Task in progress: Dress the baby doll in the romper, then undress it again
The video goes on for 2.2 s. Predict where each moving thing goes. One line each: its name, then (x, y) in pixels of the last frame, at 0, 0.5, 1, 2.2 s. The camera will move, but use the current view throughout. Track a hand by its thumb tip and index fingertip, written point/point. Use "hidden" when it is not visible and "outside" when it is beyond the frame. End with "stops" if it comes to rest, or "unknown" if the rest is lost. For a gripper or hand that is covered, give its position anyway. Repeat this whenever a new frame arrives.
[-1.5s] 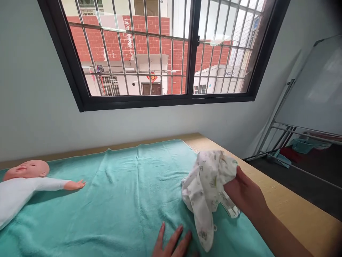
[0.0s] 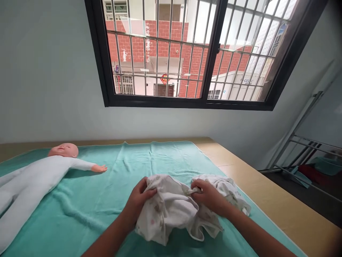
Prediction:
white open-front baby garment with pink and grey print: (172, 209) (135, 168) (125, 194) (137, 195)
left hand: (157, 187)/(155, 185) (109, 153)/(102, 161) (86, 158)/(81, 160) (125, 181)/(125, 174)
right hand: (192, 192)/(192, 191) (164, 144)/(166, 149) (162, 136)/(166, 143) (157, 167)/(156, 169)

